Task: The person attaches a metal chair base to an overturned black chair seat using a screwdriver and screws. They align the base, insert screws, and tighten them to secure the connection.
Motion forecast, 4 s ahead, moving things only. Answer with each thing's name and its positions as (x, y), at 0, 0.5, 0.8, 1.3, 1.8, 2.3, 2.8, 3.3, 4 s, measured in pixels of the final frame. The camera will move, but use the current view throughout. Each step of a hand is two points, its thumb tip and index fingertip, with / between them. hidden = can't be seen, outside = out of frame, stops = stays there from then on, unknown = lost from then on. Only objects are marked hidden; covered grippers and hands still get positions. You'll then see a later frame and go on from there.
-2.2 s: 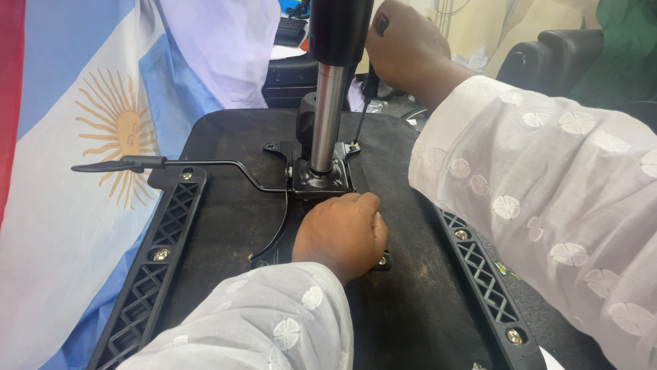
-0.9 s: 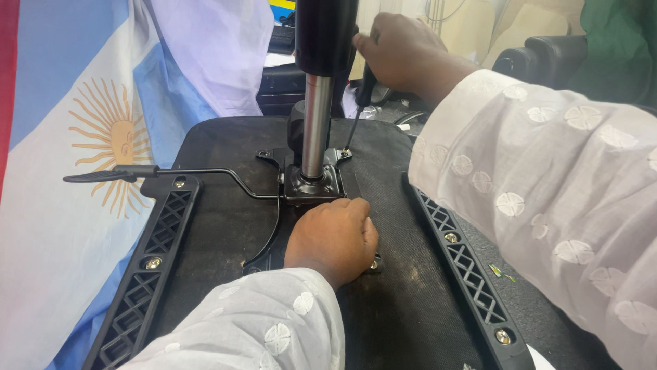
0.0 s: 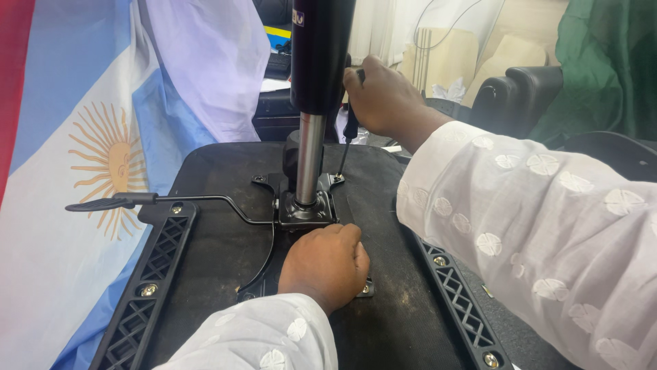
right hand: (348, 78)/(366, 80) (337, 75)/(354, 81) (338, 66)/(346, 69) (336, 77)/(351, 79) (336, 67)/(336, 68) (347, 65)/(337, 62) (348, 64)/(349, 64) (341, 71)/(349, 72) (323, 92)/(329, 74)

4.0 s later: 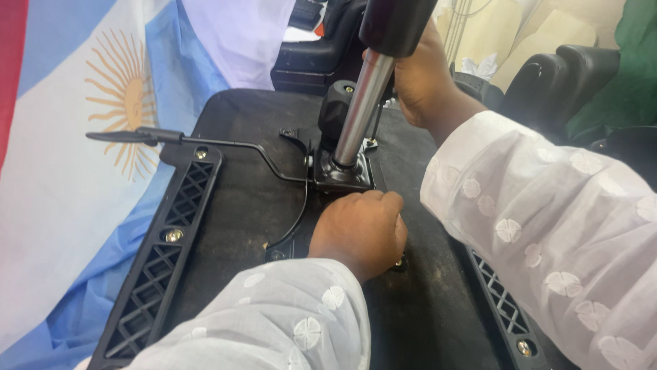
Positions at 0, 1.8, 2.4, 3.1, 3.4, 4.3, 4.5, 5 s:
left hand: (393, 216)/(388, 221) (396, 212)/(390, 216) (392, 219)/(383, 223) (387, 221)/(379, 228) stops
right hand: (374, 43)/(382, 22) (413, 20)/(404, 30) (397, 16)/(390, 18) (396, 27)/(402, 32) (404, 10)/(375, 26) (401, 23)/(398, 27) (401, 24)/(395, 31) (399, 29)/(401, 24)

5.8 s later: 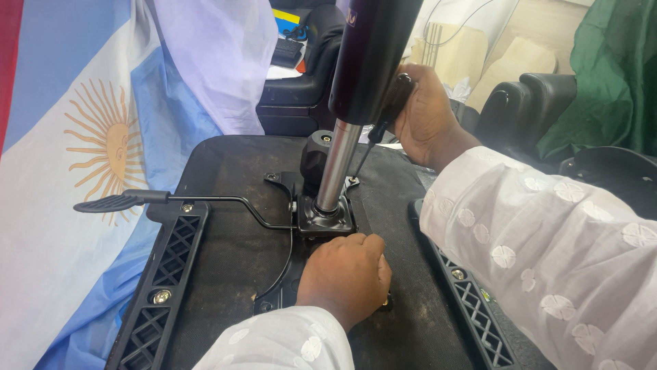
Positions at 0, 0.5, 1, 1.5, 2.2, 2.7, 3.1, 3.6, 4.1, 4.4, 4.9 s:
right hand: (398, 66)/(380, 72) (383, 73)/(381, 76) (384, 72)/(384, 74) (377, 78)/(374, 77) (382, 75)/(378, 78) (380, 71)/(379, 72) (379, 66)/(364, 72) (368, 75)/(371, 66) (374, 64)/(367, 65) (379, 58)/(375, 54) (384, 57)/(373, 63)

